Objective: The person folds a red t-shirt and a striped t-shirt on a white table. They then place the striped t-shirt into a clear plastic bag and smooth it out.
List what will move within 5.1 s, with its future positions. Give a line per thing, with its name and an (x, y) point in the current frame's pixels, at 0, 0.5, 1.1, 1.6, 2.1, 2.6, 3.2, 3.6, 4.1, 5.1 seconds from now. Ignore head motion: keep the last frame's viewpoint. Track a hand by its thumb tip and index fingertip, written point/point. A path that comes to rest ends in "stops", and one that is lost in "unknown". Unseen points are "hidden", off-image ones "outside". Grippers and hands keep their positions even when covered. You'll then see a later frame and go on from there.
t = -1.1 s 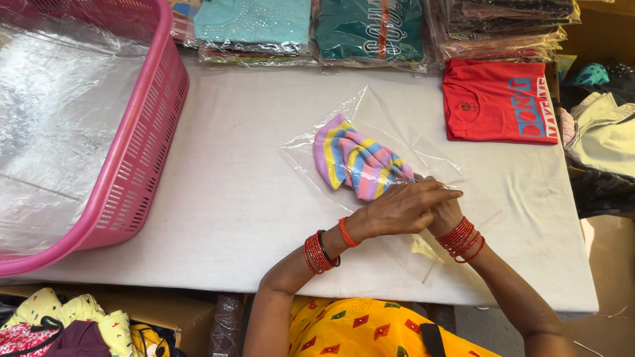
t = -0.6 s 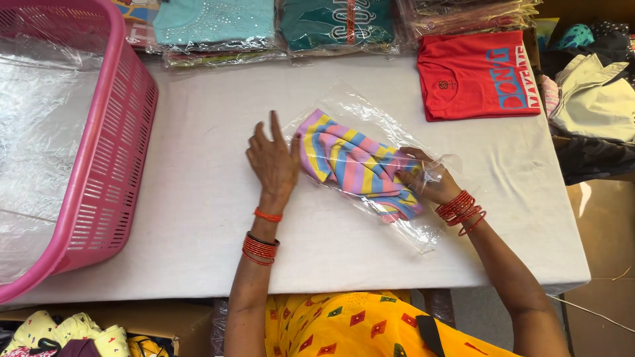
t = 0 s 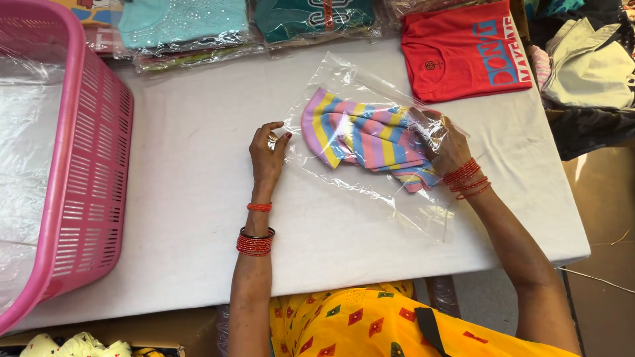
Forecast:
pastel striped t-shirt: (367, 139) (370, 138) (359, 156) (355, 163) (353, 172) (347, 178) (346, 164) (347, 159) (350, 154) (344, 152)
clear plastic bag: (372, 147) (368, 139) (364, 160) (361, 165) (357, 174) (357, 180) (354, 169) (359, 170) (362, 167) (359, 164)
left hand: (288, 135)/(282, 124) (277, 128)/(281, 128) (255, 155)/(254, 157) (279, 142)/(272, 128) (281, 143)/(276, 133) (273, 138)/(271, 129) (272, 135)/(267, 129) (269, 134)/(263, 128) (259, 138)/(253, 130) (268, 135)/(259, 129)
right hand: (419, 135)/(412, 115) (368, 175)/(359, 139) (365, 197)/(343, 171) (336, 196)/(333, 189) (331, 207)/(307, 199) (308, 135)/(314, 132) (317, 118)/(327, 110) (304, 171)/(294, 138) (300, 162)/(292, 128) (306, 198)/(285, 181)

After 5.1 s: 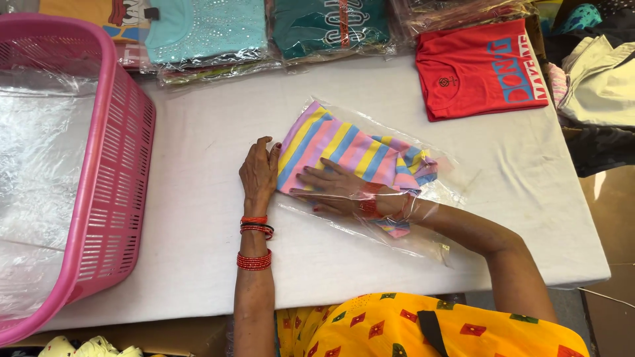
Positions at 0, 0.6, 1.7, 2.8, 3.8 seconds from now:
pastel striped t-shirt: (352, 164) (342, 159) (342, 157) (343, 166) (337, 166)
clear plastic bag: (367, 176) (357, 166) (358, 162) (353, 167) (348, 169)
left hand: (278, 146)/(269, 140) (272, 153)/(263, 157) (271, 162)/(264, 154) (282, 190)/(278, 182) (283, 193)/(276, 182)
right hand: (313, 208)/(294, 192) (431, 139)/(410, 122) (402, 205)/(402, 174) (427, 197)/(418, 169) (418, 196)/(424, 172)

